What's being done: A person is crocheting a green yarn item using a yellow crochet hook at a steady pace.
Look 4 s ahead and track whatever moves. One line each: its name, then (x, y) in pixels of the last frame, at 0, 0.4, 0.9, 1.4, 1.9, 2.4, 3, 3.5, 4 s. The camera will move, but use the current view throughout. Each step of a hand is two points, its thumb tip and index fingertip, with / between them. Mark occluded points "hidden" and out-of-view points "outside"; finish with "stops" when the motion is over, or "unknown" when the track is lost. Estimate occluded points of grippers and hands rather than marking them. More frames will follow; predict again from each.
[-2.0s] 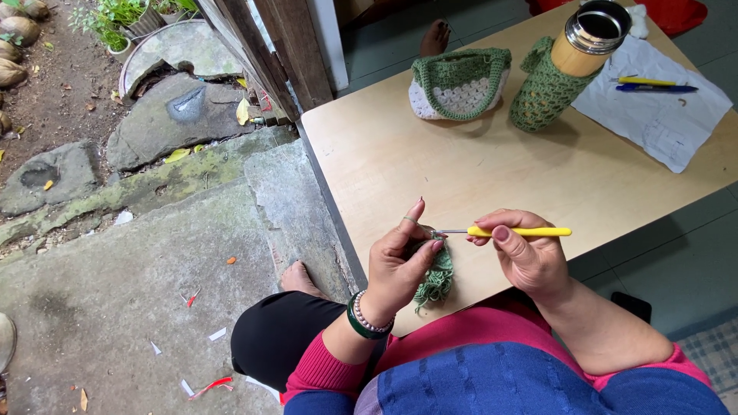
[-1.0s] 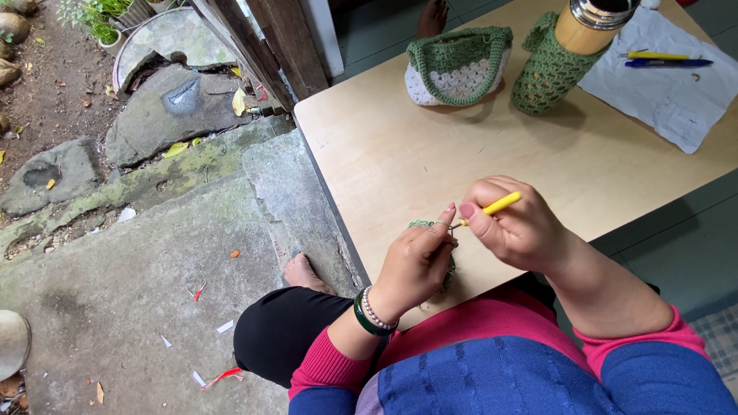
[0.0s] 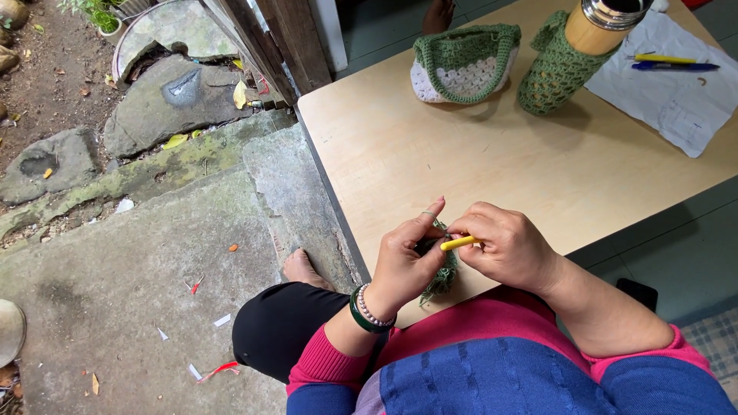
yellow crochet hook: (461, 242) (458, 240) (463, 232) (460, 240) (524, 215) (508, 228) (491, 234) (491, 251) (502, 205)
left hand: (448, 243)/(445, 201) (443, 244)/(444, 198) (442, 237)/(434, 197) (442, 236)/(432, 195) (433, 230)/(425, 199) (430, 221)/(425, 209) (441, 232)/(418, 189) (453, 241)/(419, 184) (447, 240)/(431, 192)
right hand: (464, 236)/(451, 235) (467, 230)/(459, 234) (462, 231)/(453, 230) (449, 229)/(442, 227) (490, 212)/(475, 211) (481, 224)/(479, 222) (462, 237)/(468, 226) (475, 248)/(463, 239) (489, 195)/(478, 198)

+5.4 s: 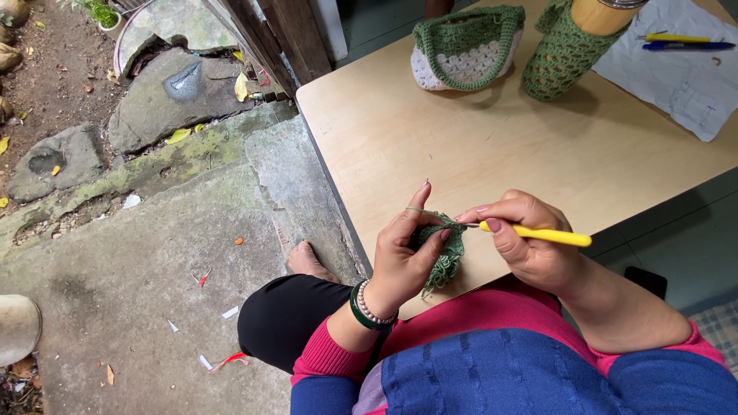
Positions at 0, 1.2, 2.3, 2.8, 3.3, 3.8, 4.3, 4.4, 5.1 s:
yellow crochet hook: (517, 231) (525, 257) (476, 212) (472, 220) (514, 241) (524, 256) (504, 212) (504, 208) (515, 222)
left hand: (447, 232)/(428, 184) (445, 237)/(434, 183) (429, 218)/(390, 182) (431, 223)/(380, 174) (435, 252)/(408, 185) (434, 258)/(435, 196) (448, 245)/(437, 193) (448, 245)/(437, 193) (447, 255)/(438, 196)
right hand: (486, 222)/(478, 213) (498, 266)/(485, 254) (479, 207)/(458, 203) (480, 217)/(459, 205) (498, 251)/(479, 238) (510, 265)/(491, 258) (497, 210)/(486, 216) (498, 204)/(488, 212) (489, 226)/(485, 237)

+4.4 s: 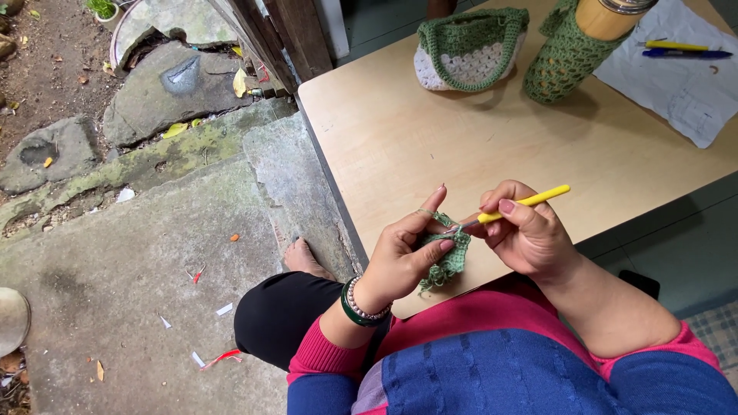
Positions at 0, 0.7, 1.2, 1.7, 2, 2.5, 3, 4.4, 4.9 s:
yellow crochet hook: (509, 207) (521, 221) (469, 257) (513, 266) (510, 229) (473, 224) (523, 235) (502, 224) (521, 212)
left hand: (452, 243)/(443, 191) (451, 253)/(443, 194) (446, 237)/(424, 183) (446, 244)/(433, 185) (456, 245)/(444, 188) (448, 226)/(413, 192) (450, 247)/(431, 188) (469, 255)/(464, 209) (453, 250)/(456, 213)
right hand: (503, 203)/(493, 211) (495, 225)/(491, 235) (456, 247)/(448, 237) (494, 273)/(478, 261) (504, 224)/(486, 225) (481, 220)/(463, 213) (513, 241)/(498, 231) (493, 219)/(482, 221) (511, 207)/(502, 214)

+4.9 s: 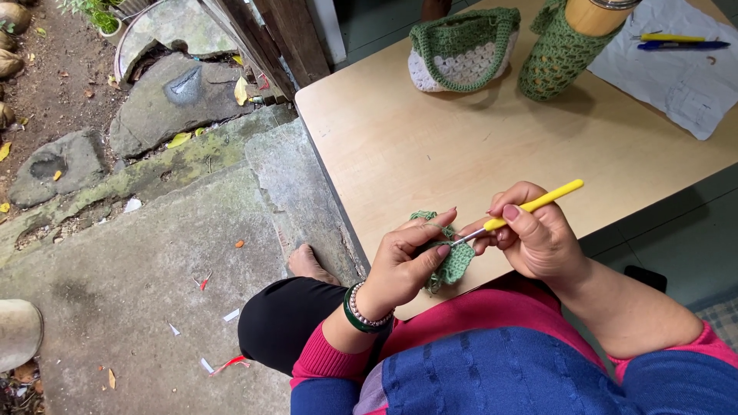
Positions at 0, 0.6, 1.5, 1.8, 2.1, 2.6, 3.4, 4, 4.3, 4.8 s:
yellow crochet hook: (517, 211) (515, 237) (512, 267) (494, 222) (485, 221) (486, 224) (533, 251) (502, 213) (514, 212) (520, 229)
left hand: (450, 250)/(452, 214) (447, 248)/(450, 214) (438, 242)/(443, 207) (453, 242)/(449, 201) (445, 230)/(425, 191) (448, 238)/(425, 196) (440, 274)/(458, 230) (457, 251)/(453, 240) (448, 250)/(447, 210) (443, 252)/(450, 213)
right hand: (506, 206)/(499, 213) (488, 230)/(478, 231) (493, 272)/(478, 263) (495, 217)/(480, 215) (484, 215)/(470, 212) (489, 222)/(474, 214) (522, 266)/(505, 258) (493, 209)/(485, 213) (502, 209)/(495, 216) (495, 227)/(489, 229)

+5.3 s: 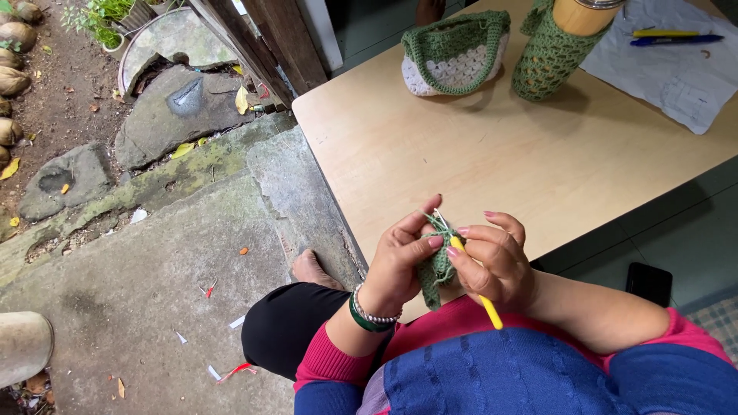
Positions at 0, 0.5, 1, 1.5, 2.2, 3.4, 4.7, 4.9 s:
yellow crochet hook: (468, 265) (508, 272) (487, 214) (469, 218) (507, 233) (493, 209) (475, 267) (496, 273)
left hand: (441, 240)/(437, 200) (436, 244)/(437, 196) (438, 238)/(434, 199) (430, 222)/(406, 195) (437, 252)/(424, 196) (442, 251)/(444, 210) (439, 252)/(449, 206) (439, 249)/(441, 202)
right hand: (456, 254)/(445, 252) (485, 278)/(470, 272) (486, 208)/(474, 209) (471, 211)/(458, 209) (494, 240)/(482, 231) (492, 202)/(482, 207) (453, 267)/(449, 273) (474, 278)/(466, 274)

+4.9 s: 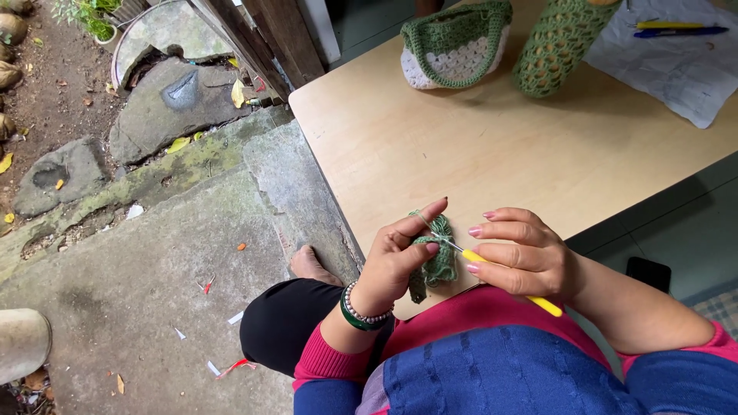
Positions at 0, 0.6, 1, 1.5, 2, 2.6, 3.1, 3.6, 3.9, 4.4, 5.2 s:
yellow crochet hook: (498, 272) (489, 220) (470, 218) (506, 224) (525, 247) (500, 211) (516, 217) (503, 243) (470, 267) (509, 270) (466, 221)
green crochet piece with yarn: (435, 255) (447, 252) (441, 242) (439, 247) (429, 259) (451, 252) (447, 256) (450, 251) (434, 261) (438, 252) (442, 242)
left hand: (440, 247)/(442, 199) (444, 239)/(437, 195) (439, 218)/(418, 196) (444, 245)/(426, 200) (436, 276)/(448, 227) (453, 246)/(450, 206) (441, 252)/(447, 214) (448, 254)/(453, 215) (443, 243)/(442, 202) (433, 243)/(437, 202) (437, 225)/(412, 196)
right hand: (476, 277)/(468, 273) (489, 212)/(477, 214) (471, 214)/(457, 211) (500, 227)/(486, 219) (510, 258)/(495, 254) (496, 204)/(490, 211) (506, 215)/(499, 220) (481, 242)/(474, 237) (457, 259)/(450, 262) (489, 277)/(478, 270) (473, 217)/(456, 212)

